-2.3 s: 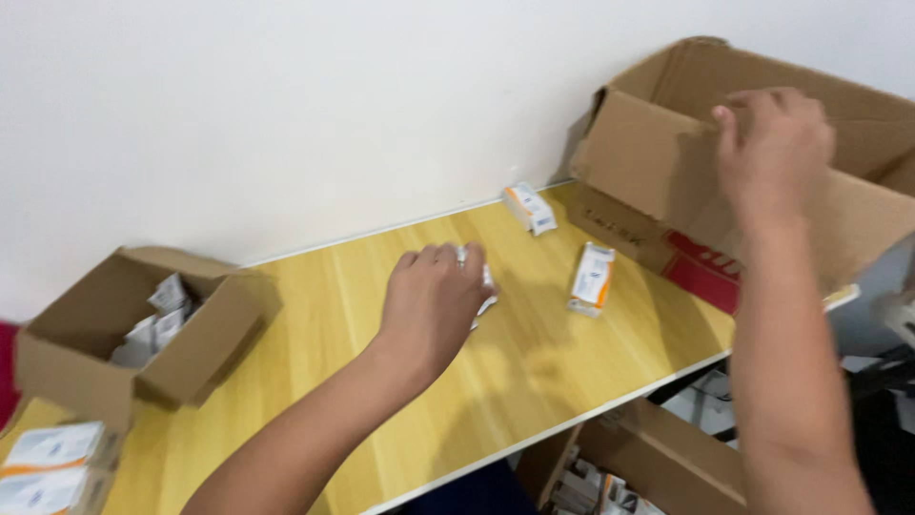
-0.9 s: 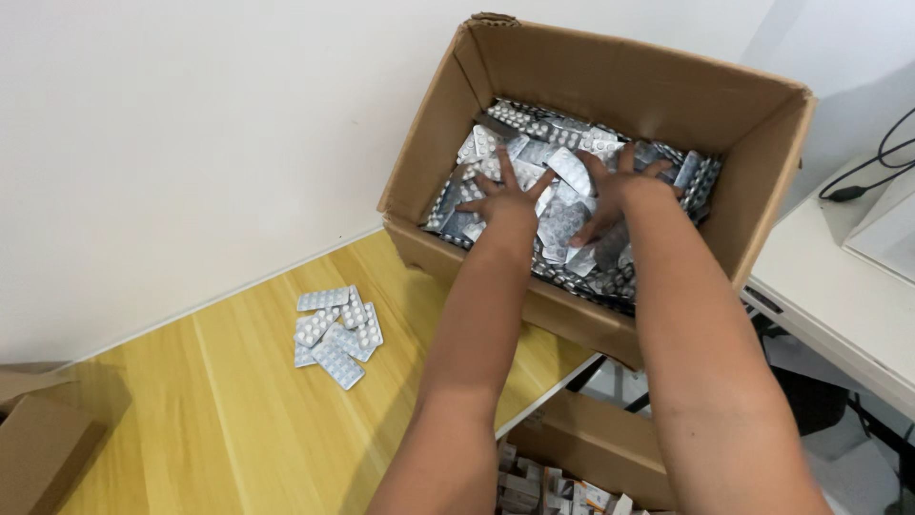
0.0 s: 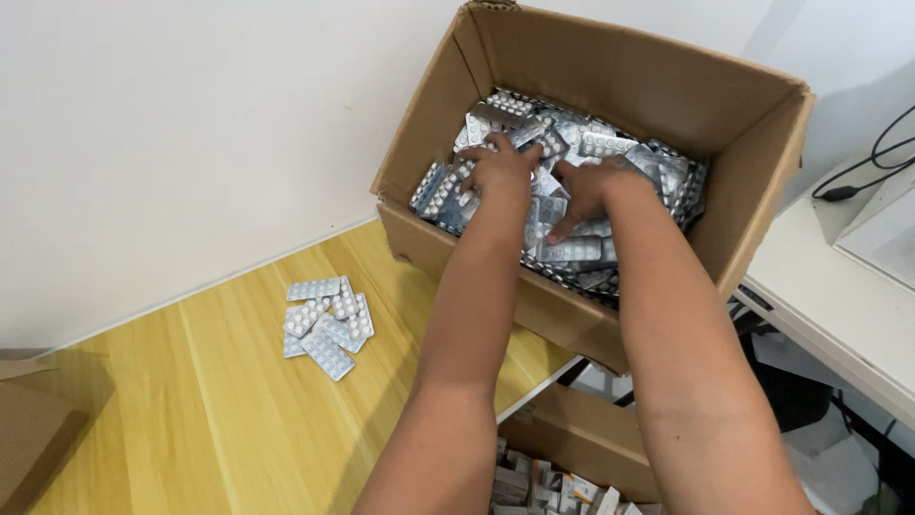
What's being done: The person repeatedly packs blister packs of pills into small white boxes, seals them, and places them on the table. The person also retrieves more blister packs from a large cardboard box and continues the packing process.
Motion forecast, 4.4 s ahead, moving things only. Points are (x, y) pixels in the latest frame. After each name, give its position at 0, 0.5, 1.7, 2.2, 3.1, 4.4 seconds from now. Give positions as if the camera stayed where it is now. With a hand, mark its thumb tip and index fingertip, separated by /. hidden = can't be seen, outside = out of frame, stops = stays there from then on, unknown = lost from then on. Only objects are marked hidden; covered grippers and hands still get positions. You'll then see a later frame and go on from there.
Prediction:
large cardboard box: (589, 186) (604, 184) (318, 316) stops
handful of silver blister packs: (512, 143) (512, 125) (471, 59) (452, 43) (274, 235) (257, 348)
handful of silver blister packs: (560, 212) (559, 214) (609, 112) (618, 94) (364, 219) (365, 313)
left hand: (517, 183)/(533, 149) (499, 147)/(508, 121) (490, 97)/(481, 53) (470, 48)/(430, 8) (267, 266)/(269, 236) (133, 396)/(113, 370)
right hand: (557, 245)/(562, 171) (553, 260)/(557, 184) (600, 126)/(607, 113) (607, 121)/(622, 98) (352, 217)/(357, 199) (370, 263)/(377, 235)

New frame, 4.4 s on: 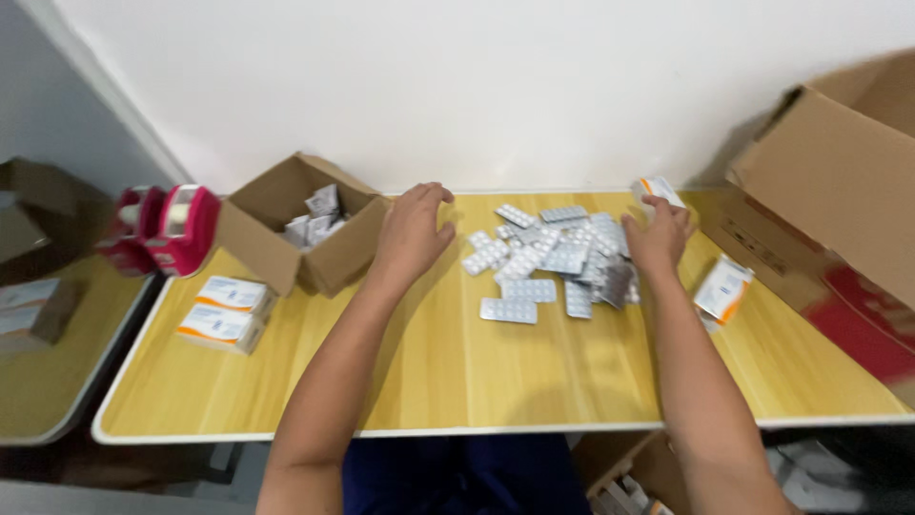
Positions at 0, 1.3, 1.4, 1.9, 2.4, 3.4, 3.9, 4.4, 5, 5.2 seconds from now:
small white and orange medicine box: (659, 197) (561, 179) (511, 202) (473, 252) (469, 246) (475, 260) (461, 253) stops
folded white paper leaflet: hidden hidden hidden hidden hidden hidden hidden (304, 183) (288, 150) (312, 163)
left hand: (449, 225)/(446, 200) (426, 200)/(417, 166) (487, 268)/(496, 196) (468, 272)/(473, 226) (463, 269)/(467, 232) (463, 271)/(473, 232) (327, 206)/(323, 206) (289, 174)/(291, 175) (269, 143)/(276, 143) (295, 144)/(308, 142)
right hand: (624, 221)/(646, 199) (587, 184)/(584, 186) (540, 201)/(533, 204) (502, 250)/(486, 228) (500, 248)/(474, 225) (478, 280)/(471, 239) (477, 277)/(469, 236) (480, 277)/(473, 237) stops

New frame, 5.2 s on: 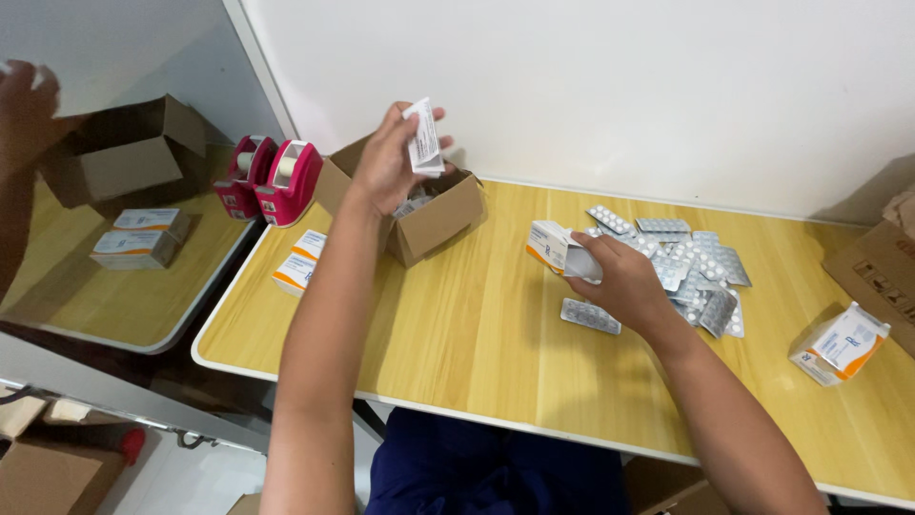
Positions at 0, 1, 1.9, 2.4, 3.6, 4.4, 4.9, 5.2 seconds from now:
small white and orange medicine box: (559, 250) (558, 254) (564, 250) (559, 249) (569, 252) (479, 257) (466, 273) (466, 273)
folded white paper leaflet: (423, 137) (546, 248) (546, 234) (542, 220) (555, 224) hidden hidden hidden
stack of silver blister packs: hidden hidden hidden hidden hidden (609, 295) (609, 269) (567, 260)
left hand: (411, 117)/(423, 116) (541, 233)/(534, 230) (534, 215)/(526, 216) (526, 210)/(544, 205) (557, 271)/(571, 255) (485, 287)/(476, 230) (531, 255)/(508, 226) (579, 262)/(588, 244)
right hand: (569, 275)/(573, 236) (566, 279)/(569, 233) (558, 272)/(575, 229) (560, 273)/(575, 228) (565, 276)/(578, 230) (606, 303)/(601, 278) (598, 271)/(600, 263) (575, 261)/(575, 252)

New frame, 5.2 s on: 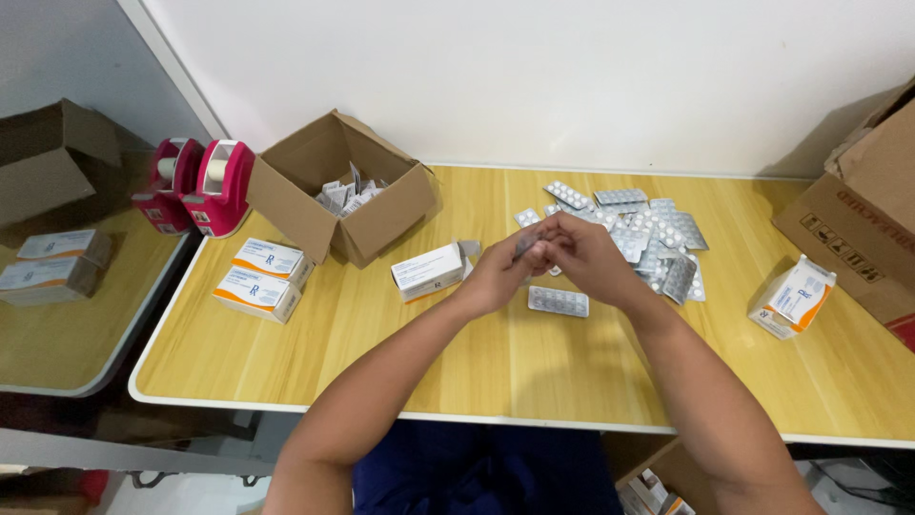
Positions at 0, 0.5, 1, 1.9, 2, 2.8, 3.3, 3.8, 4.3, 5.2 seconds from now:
stack of silver blister packs: (529, 246) (500, 240) (498, 238) (503, 239) (502, 237) (496, 241) (502, 255) (501, 244) (499, 256) (509, 260)
left hand: (541, 248)/(549, 228) (512, 229)/(524, 228) (514, 238)/(521, 236) (517, 251)/(513, 205) (516, 249)/(510, 203) (513, 231)/(514, 223) (523, 229)/(523, 235) (519, 237)/(513, 224) (518, 237)/(513, 231) (526, 237)/(520, 231)
right hand: (537, 247)/(536, 238) (552, 270)/(553, 255) (568, 268)/(555, 252) (552, 255)/(552, 213) (549, 256)/(548, 218) (567, 269)/(559, 240) (552, 234)/(564, 231) (568, 265)/(568, 233) (564, 279)/(569, 240) (533, 284)/(513, 231)

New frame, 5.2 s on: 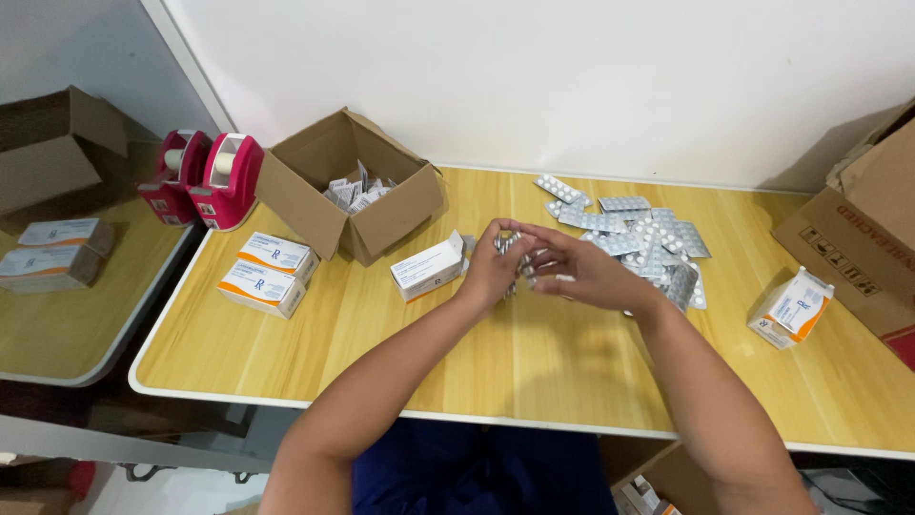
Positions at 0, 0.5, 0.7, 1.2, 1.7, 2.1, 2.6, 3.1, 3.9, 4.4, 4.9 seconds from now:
stack of silver blister packs: (512, 260) (501, 260) (498, 258) (499, 249) (504, 251) (504, 246) (519, 260) (516, 255) (523, 265) (524, 268) (533, 266)
left hand: (529, 238)/(523, 232) (511, 227)/(501, 219) (514, 235)/(501, 220) (516, 231)/(502, 214) (531, 231)/(511, 210) (518, 233)/(506, 209) (551, 257)/(533, 225) (541, 249)/(518, 218) (549, 258)/(527, 214) (549, 255)/(532, 218) (552, 281)/(554, 266)
right hand: (537, 285)/(517, 231) (574, 288)/(555, 266) (565, 244)/(562, 235) (548, 255)/(540, 229) (569, 216)/(568, 219) (578, 287)/(574, 260) (564, 237)/(569, 239) (609, 259)/(605, 241) (526, 318)/(525, 216) (513, 306)/(518, 224) (528, 323)/(539, 213)

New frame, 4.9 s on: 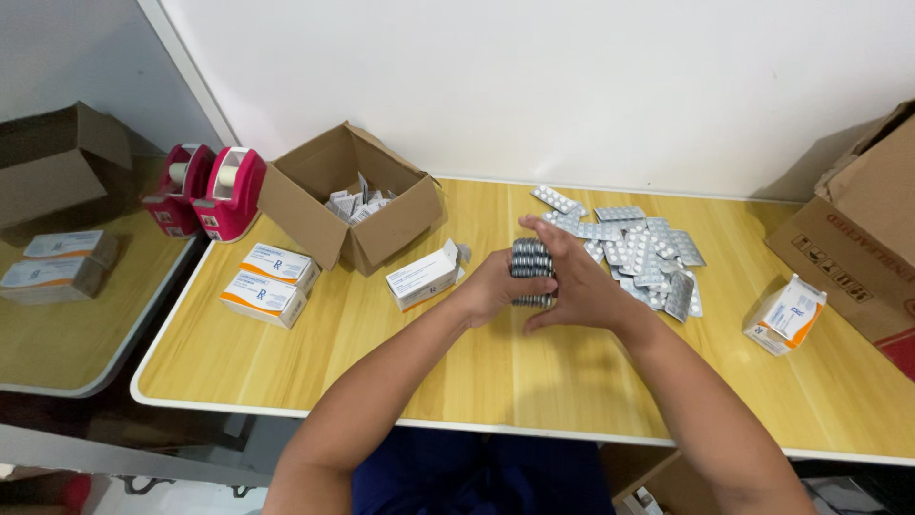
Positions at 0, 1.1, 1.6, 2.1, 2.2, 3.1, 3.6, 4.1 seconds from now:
left hand: (551, 286)/(553, 272) (541, 267)/(541, 253) (546, 275)/(550, 254) (550, 277)/(553, 261) (551, 278)/(553, 262) (552, 279)/(550, 271) (550, 299)/(541, 272) (550, 294)/(543, 268)
right hand: (527, 329)/(537, 220) (532, 299)/(535, 220) (532, 301)/(537, 225) (536, 305)/(536, 231) (537, 306)/(534, 231) (520, 305)/(526, 239) (536, 301)/(516, 240) (517, 288)/(510, 254)

